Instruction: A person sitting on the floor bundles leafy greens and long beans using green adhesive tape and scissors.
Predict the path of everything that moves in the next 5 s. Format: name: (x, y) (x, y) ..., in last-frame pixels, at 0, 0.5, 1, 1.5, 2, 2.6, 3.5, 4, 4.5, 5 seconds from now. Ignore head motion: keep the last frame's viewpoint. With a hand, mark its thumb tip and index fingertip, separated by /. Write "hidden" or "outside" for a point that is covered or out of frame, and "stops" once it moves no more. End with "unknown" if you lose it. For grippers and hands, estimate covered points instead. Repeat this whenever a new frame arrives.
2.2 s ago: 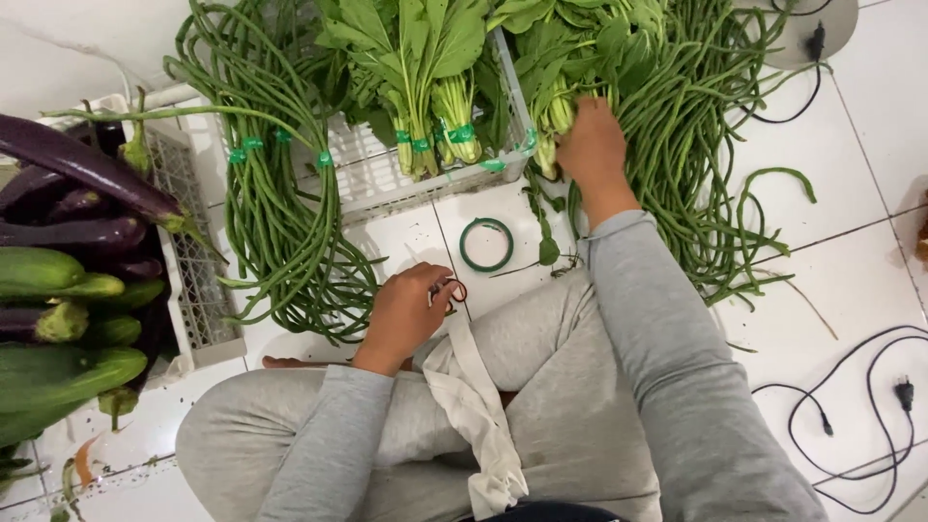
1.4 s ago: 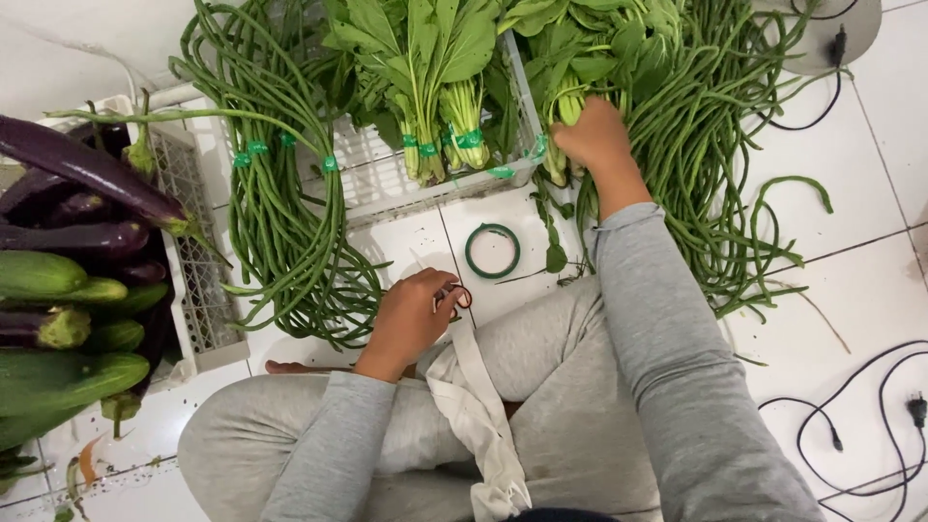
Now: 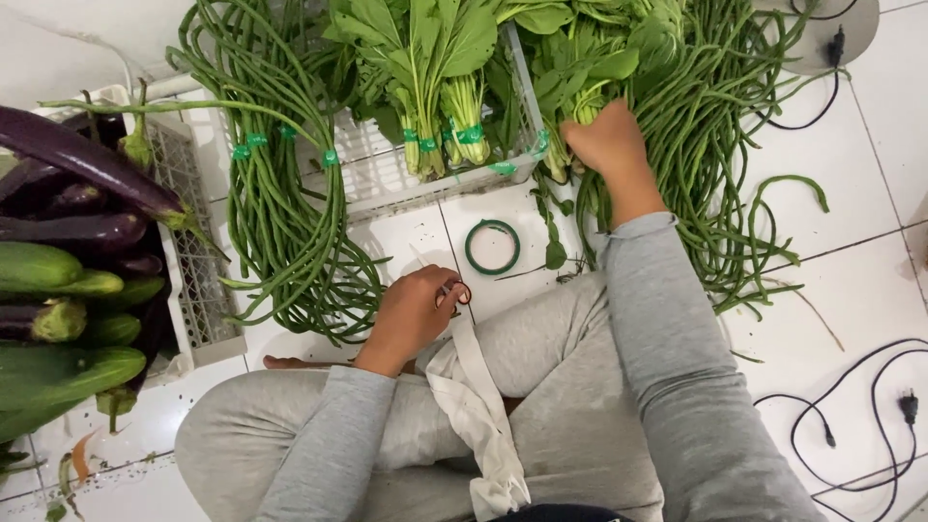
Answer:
bunch of leafy greens: (594, 80) (640, 64) (619, 74) (597, 109) (609, 83) (691, 67) (372, 187) (374, 192) (397, 196) (399, 192)
left hand: (458, 294)/(460, 293) (455, 295)/(459, 299) (457, 295)/(460, 298) (457, 296)/(460, 296) (457, 299)/(459, 290) (461, 300)/(461, 298) (430, 242)/(429, 225) (421, 237)/(421, 223) (397, 233)/(422, 199) (398, 234)/(407, 201)
right hand: (574, 125)/(608, 116) (645, 103)/(642, 99) (624, 123)/(627, 105) (605, 145)/(625, 124) (613, 127)/(617, 115) (703, 97)/(668, 57) (391, 251)/(400, 214) (409, 269)/(419, 176) (450, 210)/(450, 161) (433, 239)/(435, 221)

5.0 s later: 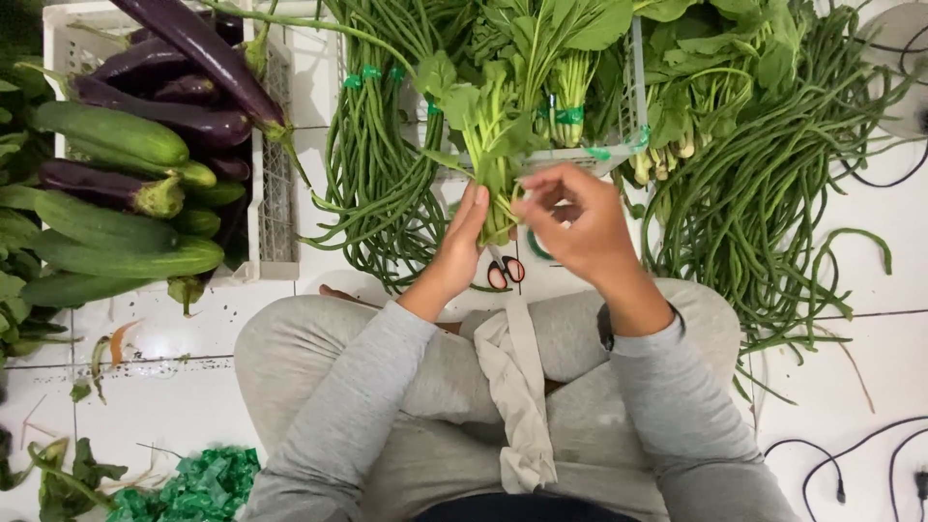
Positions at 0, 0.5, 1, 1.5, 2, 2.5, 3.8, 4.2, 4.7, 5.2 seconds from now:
bunch of leafy greens: (492, 152) (504, 155) (520, 162) (511, 167) (507, 164) (490, 174) (494, 170) (482, 170) (474, 166) (455, 166)
left hand: (479, 194)/(488, 166) (507, 207)/(511, 212) (537, 238)/(533, 222) (506, 231)/(522, 196) (505, 229)/(523, 195) (470, 197)/(518, 205) (506, 223)/(509, 216) (453, 186)/(512, 188) (496, 195)/(501, 209) (483, 185)/(491, 215)
right hand: (519, 202)/(525, 185) (566, 171)/(566, 159) (607, 167)/(607, 145) (734, 185)/(761, 158) (887, 172)/(898, 132) (547, 219)/(541, 208) (725, 133)/(742, 116) (498, 216)/(490, 215) (481, 235)/(483, 240) (591, 170)/(587, 176)

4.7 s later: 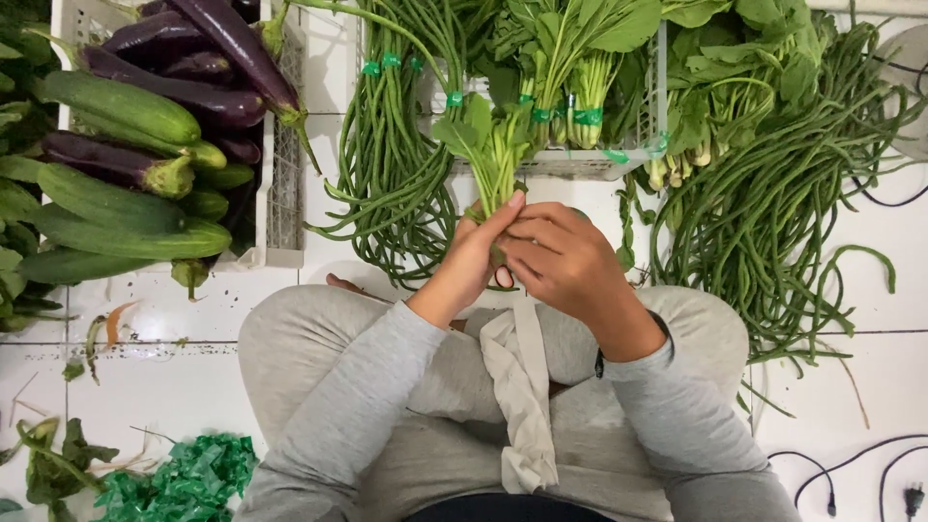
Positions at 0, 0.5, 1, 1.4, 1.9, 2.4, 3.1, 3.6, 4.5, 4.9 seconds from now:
bunch of leafy greens: (493, 167) (473, 165) (472, 170) (477, 172) (470, 165) (464, 139) (474, 141) (463, 150) (461, 150) (469, 152)
green tape roll: (571, 220) (571, 220) (558, 245) (545, 256) (516, 263) (529, 215) (534, 207) (541, 215) (571, 227) (571, 222)
left hand: (512, 196)/(515, 211) (500, 186)/(507, 217) (504, 193)/(498, 228) (513, 209)/(492, 239) (506, 206)/(512, 208) (512, 214)/(510, 181) (506, 206)/(501, 185) (516, 210)/(516, 198) (505, 199)/(500, 183) (480, 196)/(503, 175)
right hand: (500, 237)/(501, 242) (609, 176)/(604, 182) (549, 249)/(555, 246) (555, 219)/(558, 223) (572, 206)/(531, 192) (548, 228)/(532, 192) (518, 244)/(536, 180) (525, 229)/(517, 196) (549, 214)/(537, 221) (545, 212)/(535, 215)

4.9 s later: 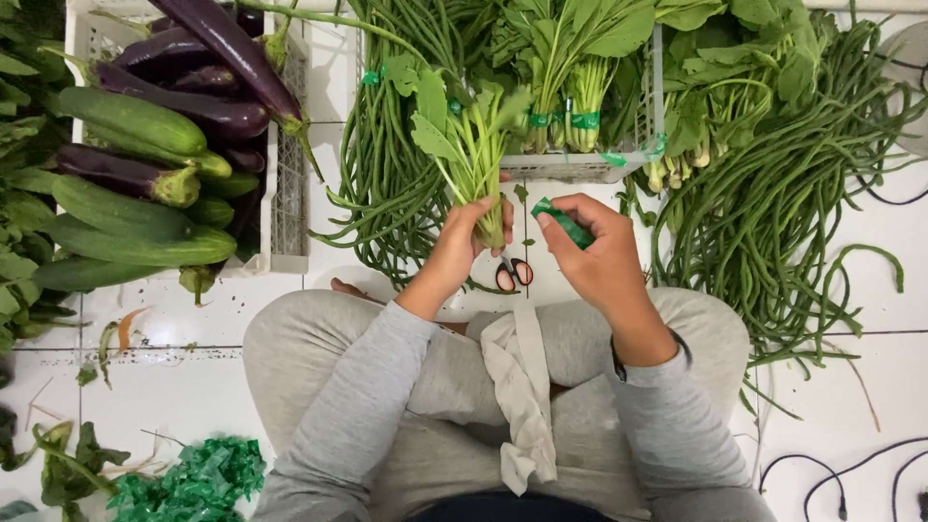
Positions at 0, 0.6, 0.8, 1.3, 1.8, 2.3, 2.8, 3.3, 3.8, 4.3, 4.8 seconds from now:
bunch of leafy greens: (473, 157) (477, 160) (473, 157) (489, 156) (530, 160) (538, 152) (534, 145) (537, 151) (516, 154) (521, 162) (514, 160)
green tape roll: (564, 226) (536, 236) (534, 241) (558, 247) (546, 252) (549, 248) (551, 244) stops
left hand: (484, 200)/(507, 179) (497, 208)/(510, 190) (504, 204)/(509, 188) (511, 215)/(505, 194) (508, 235)/(509, 204) (513, 240)/(507, 190) (513, 237)/(505, 183) (520, 236)/(519, 183) (504, 230)/(507, 191) (514, 216)/(525, 199) (506, 213)/(512, 196)
right hand: (547, 215)/(538, 219) (504, 246)/(517, 217) (502, 246)/(520, 218) (538, 234)/(525, 237) (529, 238)/(515, 248) (530, 235)/(524, 243) (529, 232)/(543, 253) (531, 225)/(558, 270) (540, 231)/(547, 259) (534, 228)/(547, 241) (528, 230)/(541, 240)

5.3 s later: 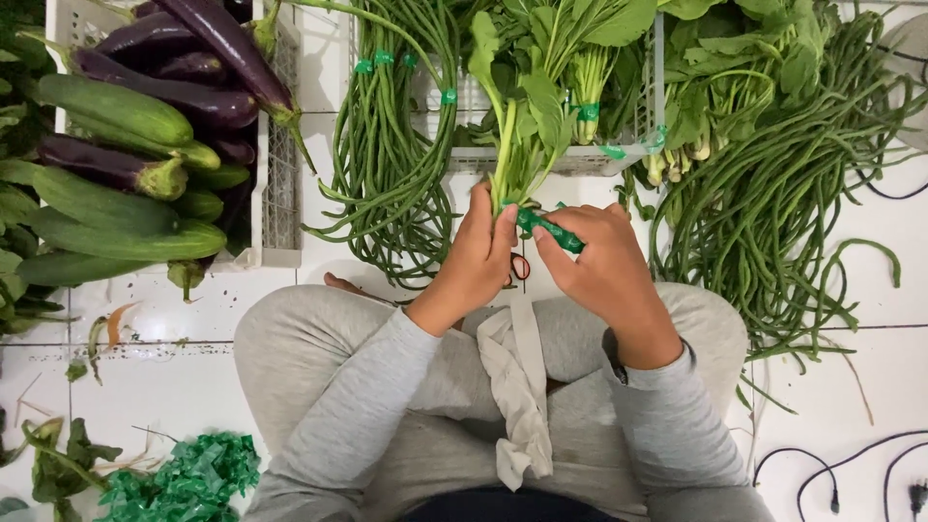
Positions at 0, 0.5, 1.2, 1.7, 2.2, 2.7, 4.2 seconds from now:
bunch of leafy greens: (519, 141) (564, 156) (575, 191) (576, 188) (575, 195) (581, 198) (573, 226)
green tape roll: (557, 233) (535, 198) (507, 153) (529, 171) (521, 188) (527, 183) (570, 185)
left hand: (501, 204)/(515, 199) (532, 215)/(531, 201) (513, 234)/(530, 213) (506, 242)/(536, 230) (507, 254)/(543, 233) (511, 241)/(545, 225) (542, 239)/(521, 217)
right hand: (539, 223)/(536, 243) (542, 212)/(533, 207) (560, 272)/(583, 290) (549, 216)/(549, 205) (580, 215)/(589, 175) (579, 213)/(611, 136) (582, 182)/(577, 199)

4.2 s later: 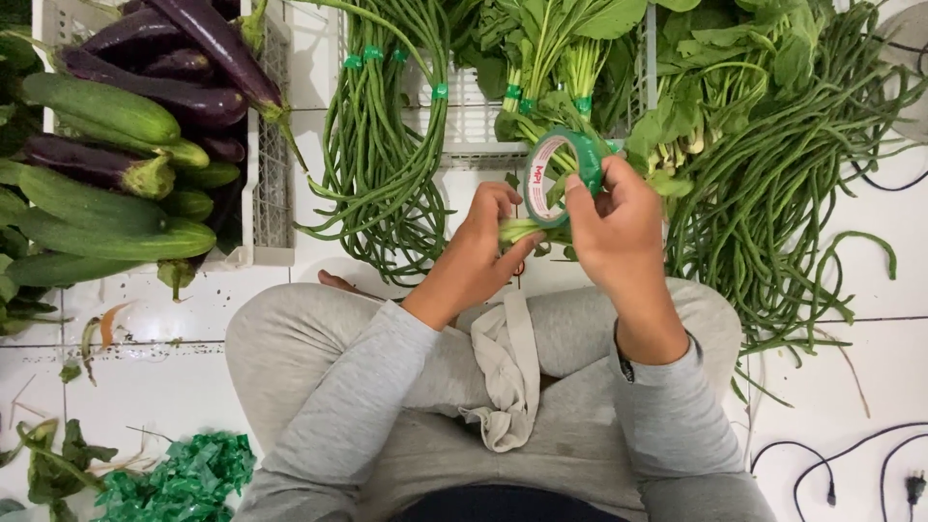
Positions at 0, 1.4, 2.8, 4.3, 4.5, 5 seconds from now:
bunch of leafy greens: (566, 220) (538, 136) (509, 132) (512, 121) (515, 122) (507, 110)
green tape roll: (563, 178) (551, 196) (508, 221) (488, 226) (490, 222) (481, 213)
scissors with black and orange handles: (518, 267) (518, 267) (518, 267) (556, 238) (560, 228) (592, 223)
left hand: (535, 233)/(514, 211) (492, 203)/(515, 183) (467, 177)/(477, 157) (459, 174)/(468, 160) (456, 172)/(465, 157) (442, 166)/(454, 150)
right hand: (574, 175)/(570, 193) (578, 212)/(578, 215) (514, 247)/(519, 245) (566, 247)/(564, 250) (567, 248)/(563, 240) (596, 247)/(591, 233)

